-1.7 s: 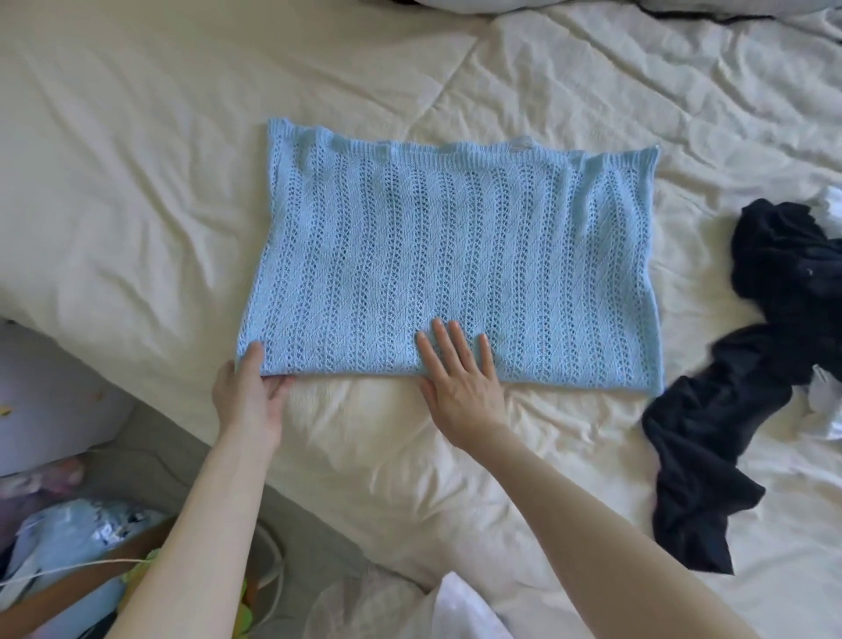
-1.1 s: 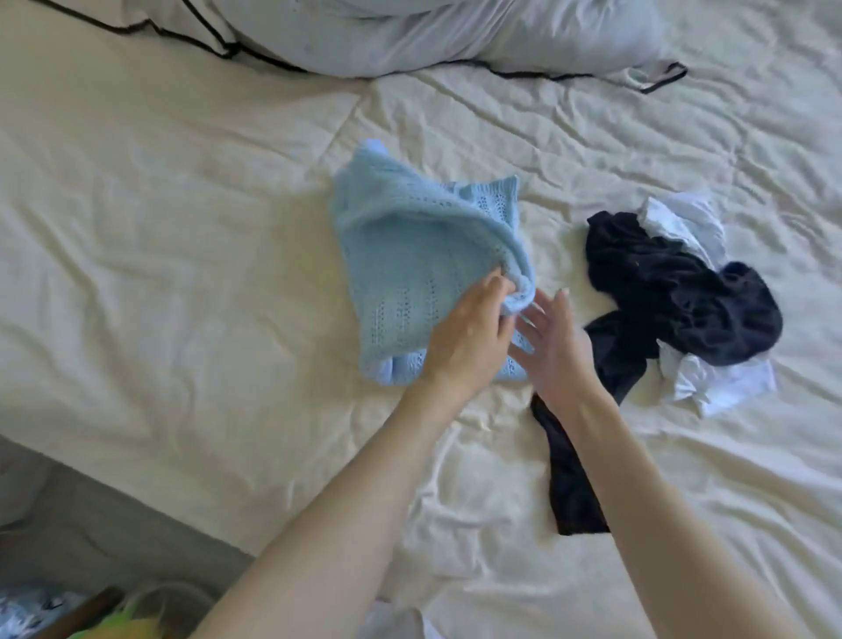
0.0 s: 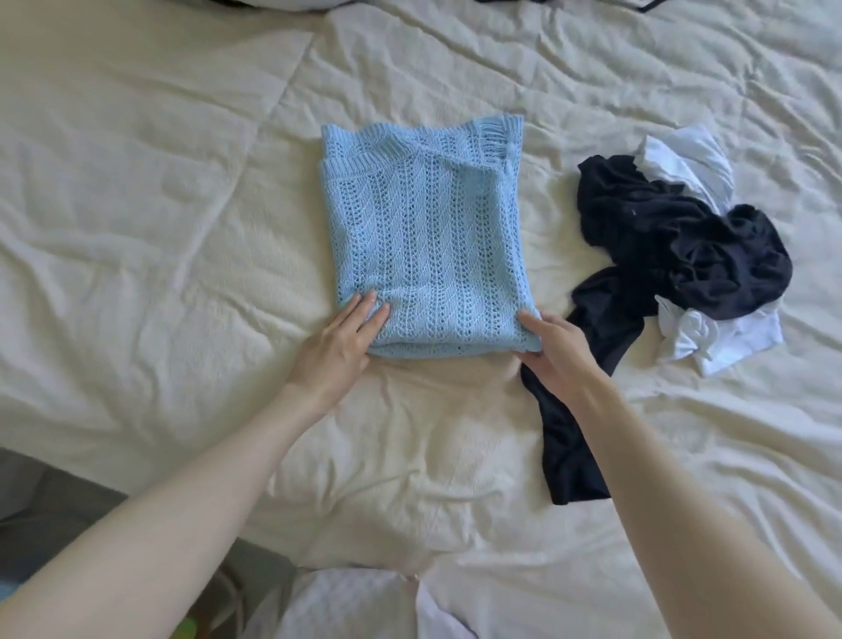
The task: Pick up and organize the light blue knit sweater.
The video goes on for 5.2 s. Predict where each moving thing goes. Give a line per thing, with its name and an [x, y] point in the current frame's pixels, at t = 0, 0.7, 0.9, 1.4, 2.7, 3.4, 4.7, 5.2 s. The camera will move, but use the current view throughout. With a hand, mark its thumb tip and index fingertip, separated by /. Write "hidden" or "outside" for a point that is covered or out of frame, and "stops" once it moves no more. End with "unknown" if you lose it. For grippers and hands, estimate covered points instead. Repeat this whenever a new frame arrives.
light blue knit sweater: [428, 244] [414, 376] [404, 350] [400, 333] [402, 333] [407, 460] outside outside
left hand: [356, 351]/[382, 301] [335, 426]/[338, 393] [308, 339]/[302, 322] [312, 289]/[296, 283] [315, 315]/[309, 319] [266, 437]/[262, 429] outside unknown
right hand: [515, 313]/[513, 318] [530, 403]/[537, 408] [505, 329]/[503, 332] [478, 257]/[492, 249] [468, 304]/[475, 307] [529, 436]/[524, 422] outside outside

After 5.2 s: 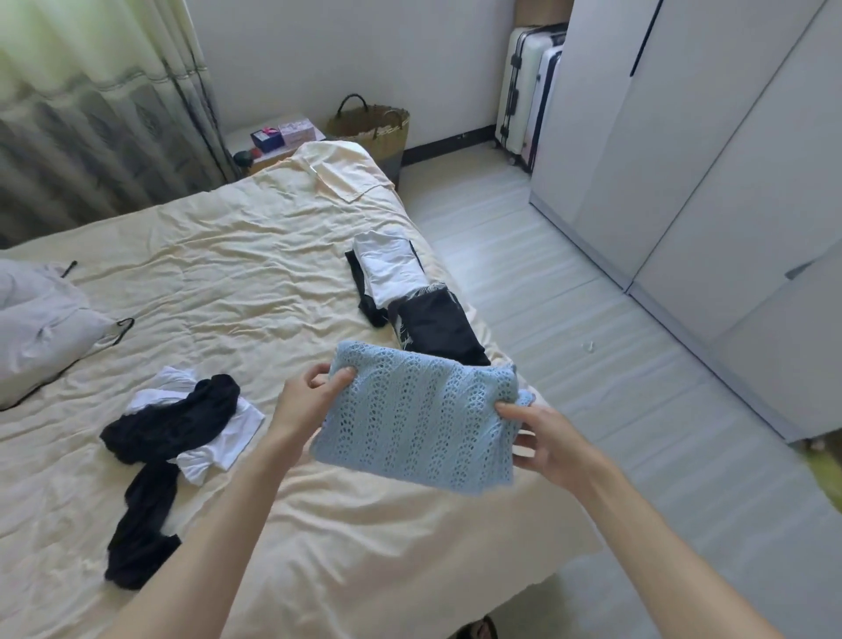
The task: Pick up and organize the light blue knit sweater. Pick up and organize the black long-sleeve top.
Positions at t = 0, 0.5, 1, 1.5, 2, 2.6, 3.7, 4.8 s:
light blue knit sweater: [418, 416] [381, 278] [390, 240] [396, 263] stops
left hand: [351, 369]/[347, 372] [351, 219]/[348, 219] [381, 190]/[377, 185] [398, 232]/[393, 219] [391, 249]/[392, 232] [361, 292]/[352, 267] outside/[112, 626] [108, 561]/[104, 535]
right hand: [492, 411]/[491, 400] [424, 289]/[425, 288] [401, 254]/[404, 257] [403, 273]/[404, 273] [415, 250]/[415, 247] [391, 280]/[385, 258] [229, 541]/[207, 495] [158, 438]/[159, 413]

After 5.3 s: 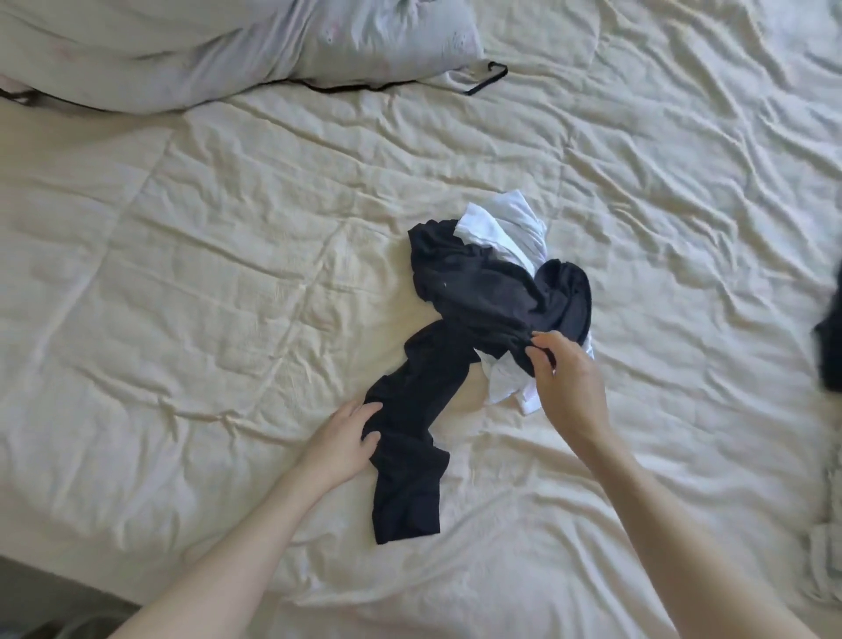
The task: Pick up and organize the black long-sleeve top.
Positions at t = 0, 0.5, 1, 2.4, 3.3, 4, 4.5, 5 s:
black long-sleeve top: [474, 316] [466, 403] [516, 610] [568, 618] [553, 515] [405, 571] [374, 508] [401, 570]
left hand: [377, 425]/[379, 390] [456, 522]/[468, 503] outside unknown
right hand: [538, 346]/[531, 346] [539, 543]/[539, 592] outside unknown

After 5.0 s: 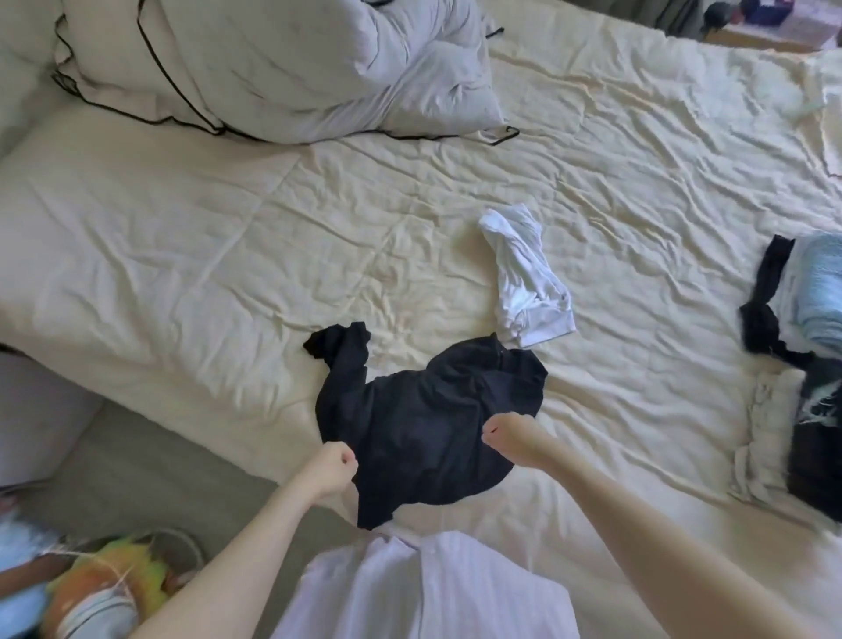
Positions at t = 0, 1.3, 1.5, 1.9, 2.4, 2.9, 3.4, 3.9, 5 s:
black long-sleeve top: [428, 428] [455, 411] [514, 374] [543, 270] [542, 104] [522, 217] [290, 380] outside [257, 297]
left hand: [351, 459]/[358, 470] [505, 357]/[534, 342] [535, 284]/[530, 278] outside outside outside outside unknown
right hand: [487, 431]/[487, 448] [509, 340]/[511, 350] [617, 324]/[624, 316] outside outside outside [538, 58]/[559, 99] unknown

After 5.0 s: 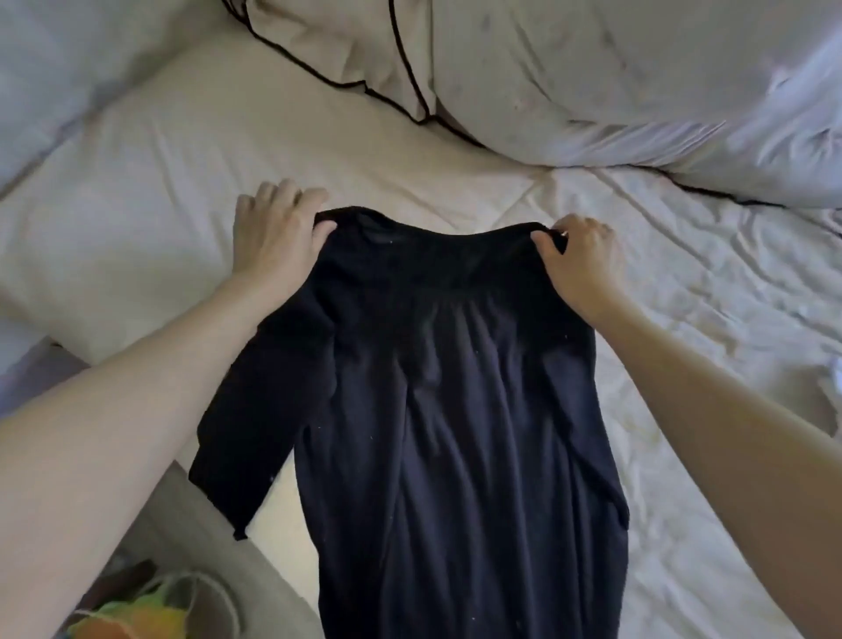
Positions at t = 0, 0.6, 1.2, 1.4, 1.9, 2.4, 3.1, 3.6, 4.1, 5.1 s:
black long-sleeve top: [454, 435] [447, 467] [433, 491] [432, 479] [421, 494] [415, 509] [420, 490] [431, 469] [478, 503] [441, 452]
left hand: [327, 216]/[313, 191] [324, 511]/[313, 515] [265, 540]/[272, 539] [324, 609]/[320, 593] [220, 636]/[229, 610] outside outside outside/[467, 603] [509, 598]/[510, 589] [448, 493]/[439, 462]
right hand: [538, 226]/[557, 233] [574, 542]/[589, 533] [577, 631]/[595, 631] outside outside outside outside [587, 638]/outside outside [564, 453]/[550, 444]

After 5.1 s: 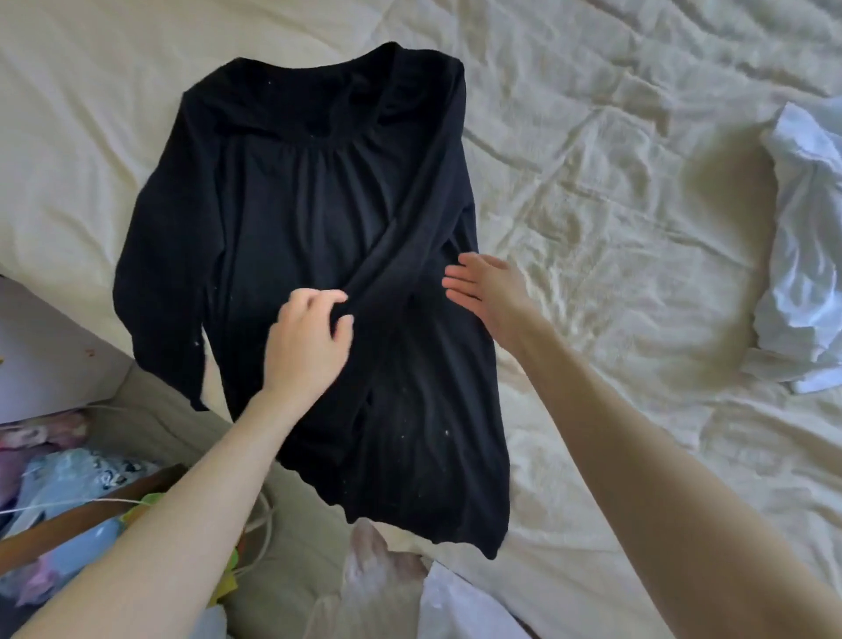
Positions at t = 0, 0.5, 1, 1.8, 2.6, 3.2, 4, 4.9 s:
black long-sleeve top: [342, 283] [352, 279] [371, 276] [364, 275] [329, 287] [312, 288] [308, 285] [348, 271]
left hand: [346, 315]/[338, 290] [299, 246]/[313, 247] [412, 120]/[382, 105] [367, 219]/[347, 208] [294, 329]/[286, 344] [271, 343]/[273, 364] [232, 398]/[255, 387] [155, 356]/[146, 364]
right hand: [464, 258]/[458, 259] [455, 199]/[432, 213] [458, 205]/[450, 207] [411, 268]/[406, 275] [326, 325]/[332, 338] [287, 360]/[289, 368] [258, 377]/[256, 378] [284, 377]/[293, 315]

